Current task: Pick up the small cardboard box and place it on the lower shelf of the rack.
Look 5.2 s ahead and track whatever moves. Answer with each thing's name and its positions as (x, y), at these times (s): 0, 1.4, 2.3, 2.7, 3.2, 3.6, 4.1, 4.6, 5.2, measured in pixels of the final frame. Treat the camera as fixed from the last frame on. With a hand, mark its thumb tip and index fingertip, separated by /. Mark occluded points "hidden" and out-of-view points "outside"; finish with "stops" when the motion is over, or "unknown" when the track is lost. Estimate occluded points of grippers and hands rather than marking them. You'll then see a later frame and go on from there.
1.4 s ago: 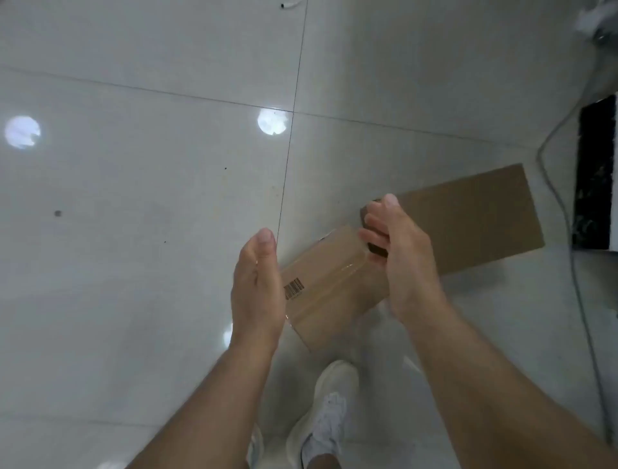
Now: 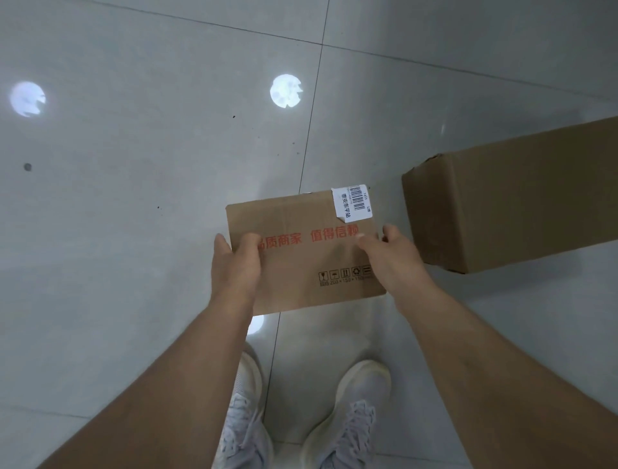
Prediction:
small cardboard box with red-yellow tape: (305, 250) (303, 221) (409, 71) hidden hidden hidden hidden hidden hidden
left hand: (251, 234)/(245, 235) (237, 245)/(261, 250) (204, 62)/(276, 102) unknown
right hand: (357, 233)/(361, 235) (376, 236)/(354, 244) (586, 137)/(504, 137) unknown

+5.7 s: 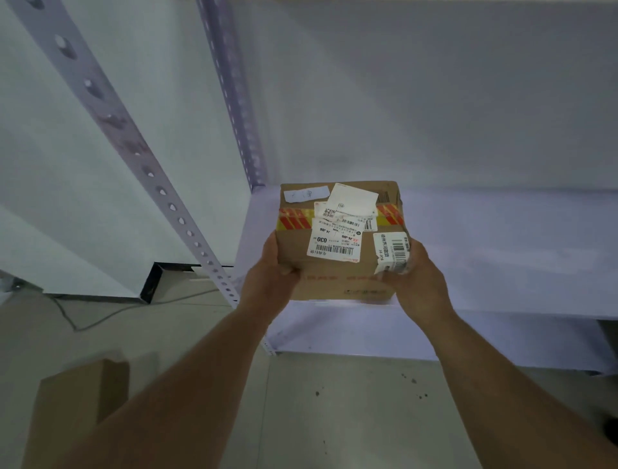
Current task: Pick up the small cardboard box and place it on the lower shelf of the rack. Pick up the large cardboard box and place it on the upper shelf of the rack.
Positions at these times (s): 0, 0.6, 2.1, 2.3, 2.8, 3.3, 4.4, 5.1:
small cardboard box with red-yellow tape: (342, 240) (343, 229) (149, 349) (149, 349) hidden hidden hidden hidden
large plain cardboard box with white label: (74, 411) (74, 411) (74, 411) (74, 411) (74, 411) (74, 411) (65, 433) outside
left hand: (297, 269)/(282, 231) (298, 249)/(288, 213) outside outside outside outside outside outside
right hand: (376, 270)/(393, 239) (376, 258)/(394, 227) outside outside outside outside (37, 402)/(56, 368) (45, 410)/(52, 401)

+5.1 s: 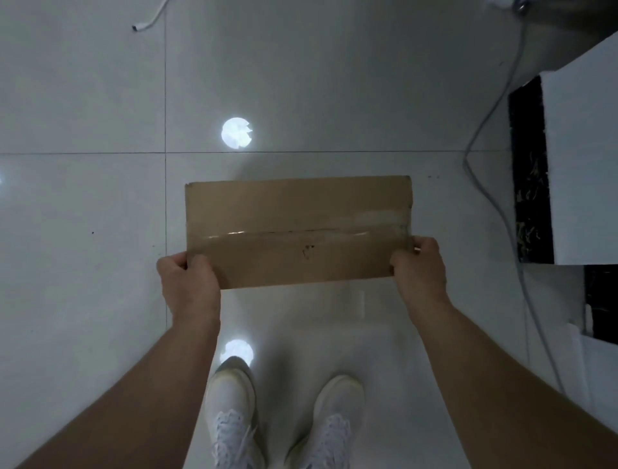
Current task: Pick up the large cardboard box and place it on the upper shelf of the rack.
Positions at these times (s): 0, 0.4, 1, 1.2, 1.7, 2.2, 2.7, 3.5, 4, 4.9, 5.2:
large plain cardboard box with white label: (300, 231) (295, 250) (289, 204) (287, 223) (284, 225) (289, 210) outside hidden hidden hidden hidden
left hand: (195, 260)/(190, 251) (207, 233)/(191, 241) (187, 249)/(181, 232) (186, 262)/(183, 245) (185, 261)/(184, 259) (158, 245)/(184, 241) unknown
right hand: (399, 253)/(404, 242) (369, 227)/(404, 225) (387, 234)/(388, 231) (369, 235)/(378, 244) (384, 243)/(378, 252) (408, 235)/(399, 232) outside unknown

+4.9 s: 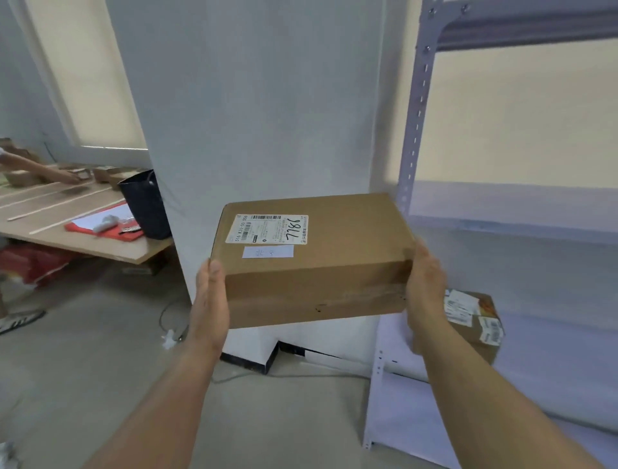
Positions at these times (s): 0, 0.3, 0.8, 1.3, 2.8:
large plain cardboard box with white label: (314, 259) (387, 250) (542, 206) (575, 174) (535, 168)
left hand: (216, 255)/(224, 248) (281, 239)/(297, 237) (428, 183)/(423, 180) (497, 150)/(473, 154) (485, 175)/(443, 146)
right hand: (423, 237)/(403, 248) (536, 229)/(500, 242) outside outside (594, 183)/outside

